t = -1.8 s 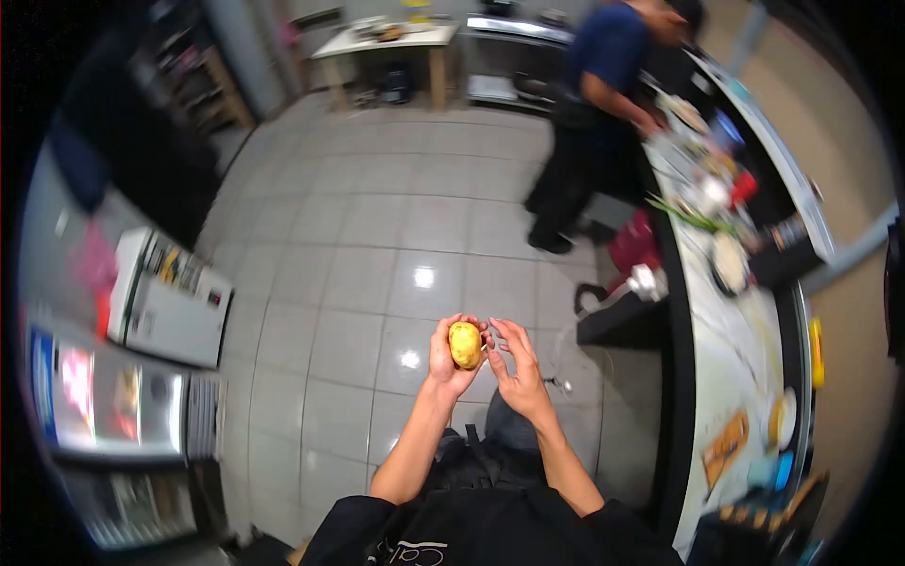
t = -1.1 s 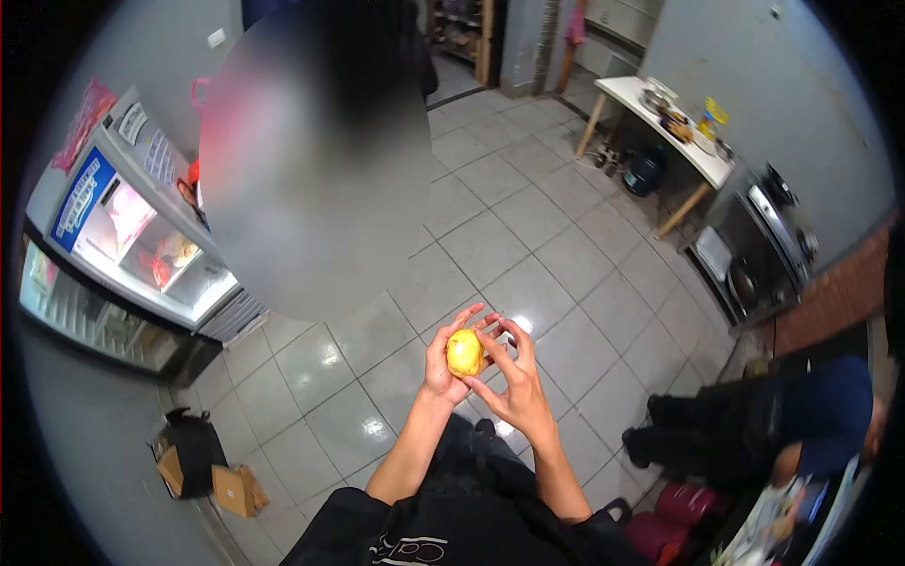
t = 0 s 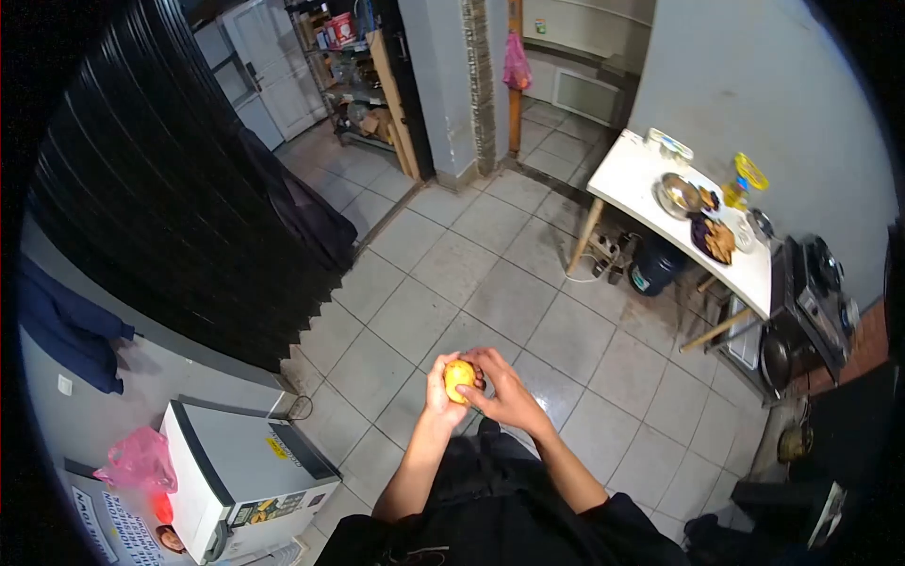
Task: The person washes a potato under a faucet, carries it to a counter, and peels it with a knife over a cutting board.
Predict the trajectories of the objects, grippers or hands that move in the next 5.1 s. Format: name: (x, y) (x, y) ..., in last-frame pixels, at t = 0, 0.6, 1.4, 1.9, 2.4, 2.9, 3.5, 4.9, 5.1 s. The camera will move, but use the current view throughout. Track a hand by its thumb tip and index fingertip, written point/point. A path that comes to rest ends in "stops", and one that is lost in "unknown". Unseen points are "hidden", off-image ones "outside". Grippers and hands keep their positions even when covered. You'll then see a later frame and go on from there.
yellow potato: (458, 379) (527, 143) (556, 70) (568, 55) (542, 42) (505, 33) (475, 35) (450, 32) (450, 33)
left hand: (451, 353)/(471, 361) (527, 139)/(535, 146) (554, 71)/(559, 73) (568, 53)/(571, 54) (536, 39)/(540, 40) (498, 31)/(502, 32) (468, 34)/(472, 34) (445, 33)/(448, 34) (445, 31)/(448, 33)
right hand: (462, 390)/(464, 361) (526, 138)/(533, 133) (562, 63)/(563, 64) (573, 48)/(573, 48) (559, 33)/(558, 34) (527, 34)/(525, 36) (481, 24)/(480, 25) (448, 28)/(445, 30) (449, 31)/(446, 32)

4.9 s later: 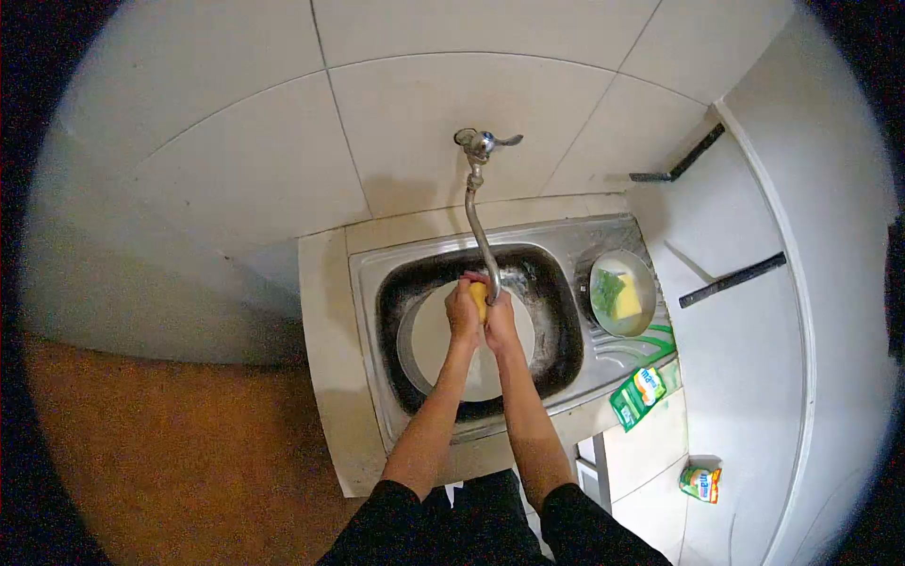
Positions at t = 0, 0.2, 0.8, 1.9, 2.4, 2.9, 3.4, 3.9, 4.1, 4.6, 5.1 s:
yellow potato: (478, 297) (478, 298) (485, 314) (471, 321) (477, 299) (507, 319) (476, 318) (464, 313) (457, 310) (478, 307) (468, 305)
left hand: (464, 279)/(478, 283) (465, 282)/(477, 285) (480, 294)/(476, 281) (455, 308)/(471, 301) (468, 299)/(475, 287) (504, 300)/(508, 292) (474, 295)/(485, 291) (463, 291)/(472, 283) (450, 292)/(464, 281) (460, 289)/(482, 283) (458, 289)/(472, 285)
right hand: (484, 281)/(468, 277) (485, 284)/(470, 277) (496, 297)/(476, 293) (474, 301)/(463, 289) (482, 284)/(477, 272) (511, 306)/(498, 301) (485, 286)/(474, 292) (475, 291)/(475, 289) (465, 287)/(472, 277) (499, 296)/(495, 283) (474, 295)/(470, 292)

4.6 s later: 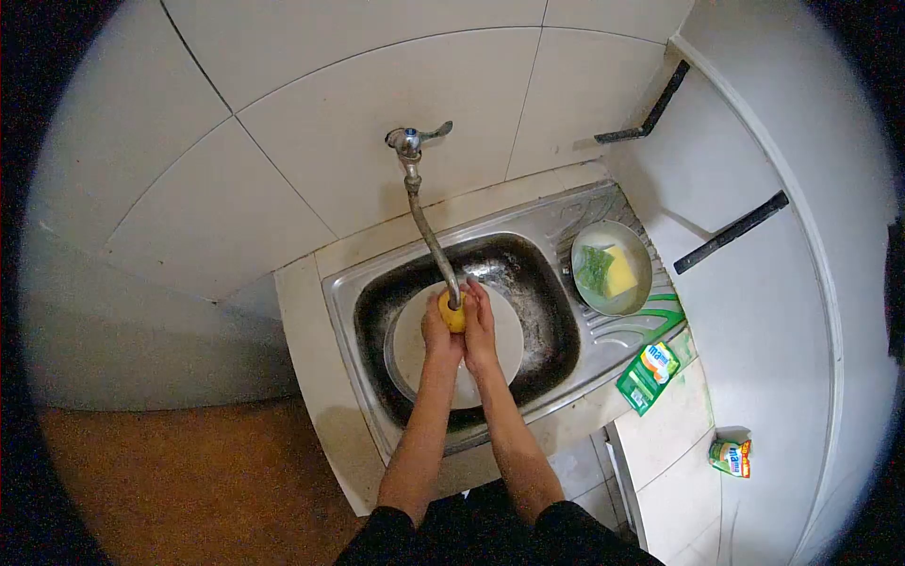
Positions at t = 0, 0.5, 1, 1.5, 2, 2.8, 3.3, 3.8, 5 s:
yellow potato: (451, 311) (442, 311) (462, 309) (437, 304) (468, 310) (454, 307) (455, 315) (405, 359) (655, 531)
metal faucet handle: (437, 132) (437, 132) (437, 132) (437, 132) (437, 132) (437, 132) (419, 154) stops
left hand: (431, 295)/(454, 285) (427, 297)/(442, 289) (426, 283)/(438, 277) (442, 293)/(447, 288) (444, 287)/(462, 285) (430, 288)/(451, 283) (444, 287)/(456, 291) (385, 333)/(416, 334) (667, 535)/(688, 509)
right hand: (468, 297)/(465, 283) (446, 299)/(443, 297) (447, 301)/(447, 298) (456, 292)/(452, 296) (462, 303)/(465, 302) (450, 176)/(464, 145) (418, 173)/(427, 161) (464, 352)/(451, 366) (684, 516)/(667, 503)

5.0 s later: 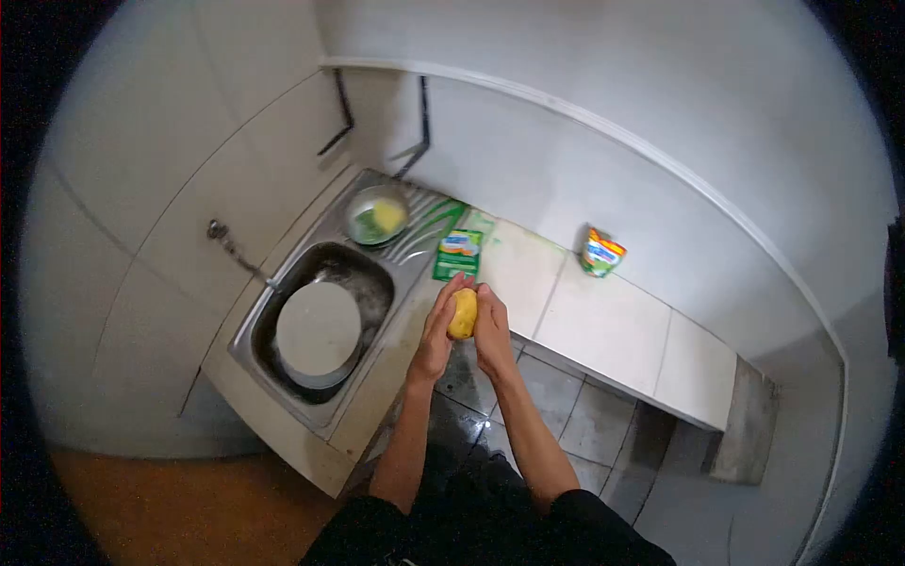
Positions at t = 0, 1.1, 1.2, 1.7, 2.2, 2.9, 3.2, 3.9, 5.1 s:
yellow potato: (462, 313) (721, 525) (704, 528) outside outside hidden hidden hidden hidden
left hand: (446, 297)/(466, 276) (677, 443)/(674, 440) (688, 448)/(679, 448) (715, 557)/(708, 559) outside unknown
right hand: (482, 287)/(461, 291) (734, 530)/(730, 511) (715, 522)/(707, 517) outside outside unknown

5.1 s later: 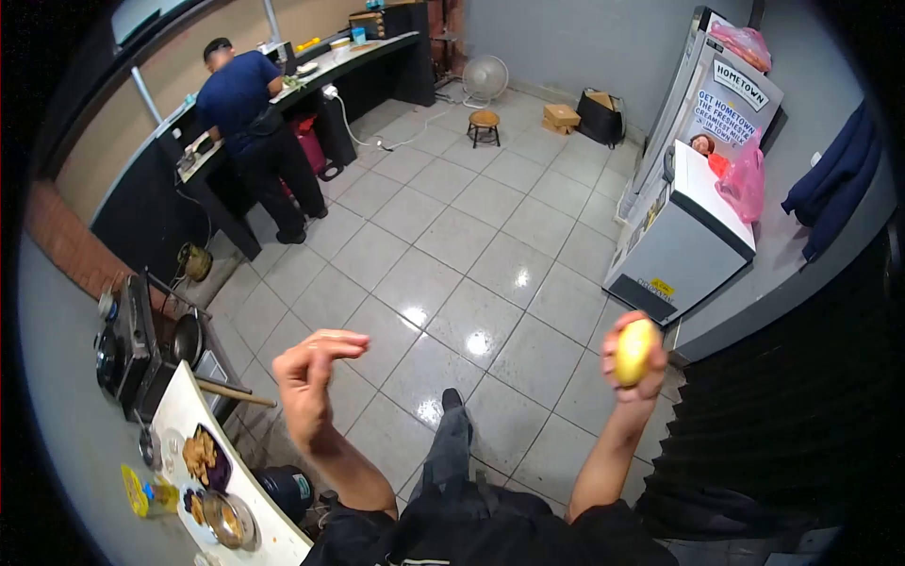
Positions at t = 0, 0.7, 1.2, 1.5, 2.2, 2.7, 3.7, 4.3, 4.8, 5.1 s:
yellow potato: (635, 352) (543, 174) (498, 73) (501, 47) (446, 29) (420, 32) (366, 32) (350, 40) stops
left hand: (326, 348)/(358, 353) (511, 156)/(516, 165) (490, 66)/(498, 70) (492, 43)/(502, 45) (443, 27)/(444, 30) (414, 32)/(416, 35) (364, 32)/(363, 34) (345, 39)/(348, 42) stops
right hand: (658, 346)/(623, 324) (549, 163)/(542, 173) (506, 67)/(504, 73) (505, 46)/(507, 47) (450, 27)/(450, 29) (418, 31)/(418, 33) (367, 30)/(364, 32) (372, 44)/(371, 42) stops

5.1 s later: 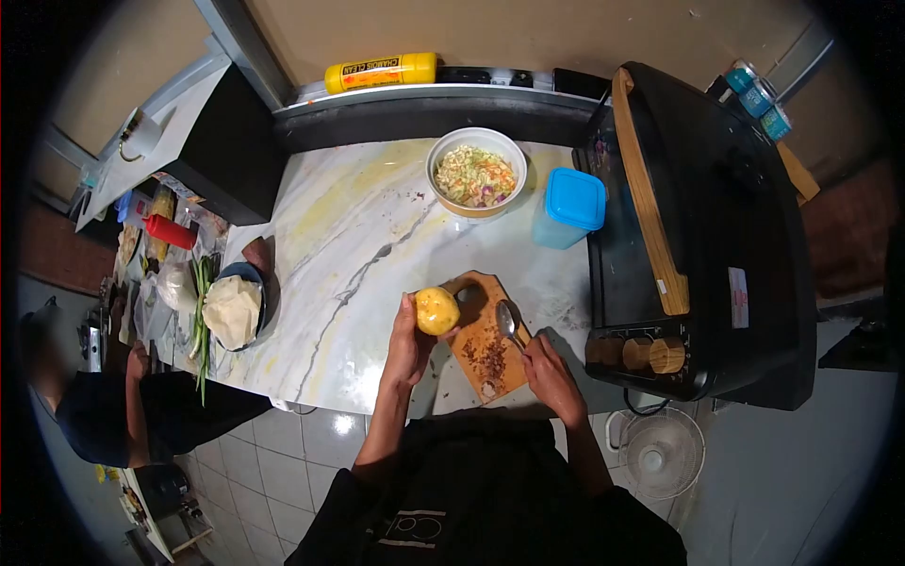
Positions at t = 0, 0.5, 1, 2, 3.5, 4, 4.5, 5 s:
yellow potato: (436, 310) (442, 311) (436, 314) (446, 316) (450, 322) (441, 317) (394, 307) (426, 318)
left hand: (406, 295)/(434, 294) (415, 300)/(440, 295) (408, 297)/(440, 297) (419, 301)/(442, 300) (439, 323)/(450, 301) (417, 305)/(441, 299) (373, 297)/(392, 293) (403, 304)/(417, 305)
right hand: (527, 358)/(533, 353) (529, 352)/(534, 350) (530, 350)/(534, 348) (533, 345)/(522, 356) (524, 356)/(525, 374) (528, 354)/(528, 354) (535, 351)/(536, 344) (531, 352)/(532, 340)

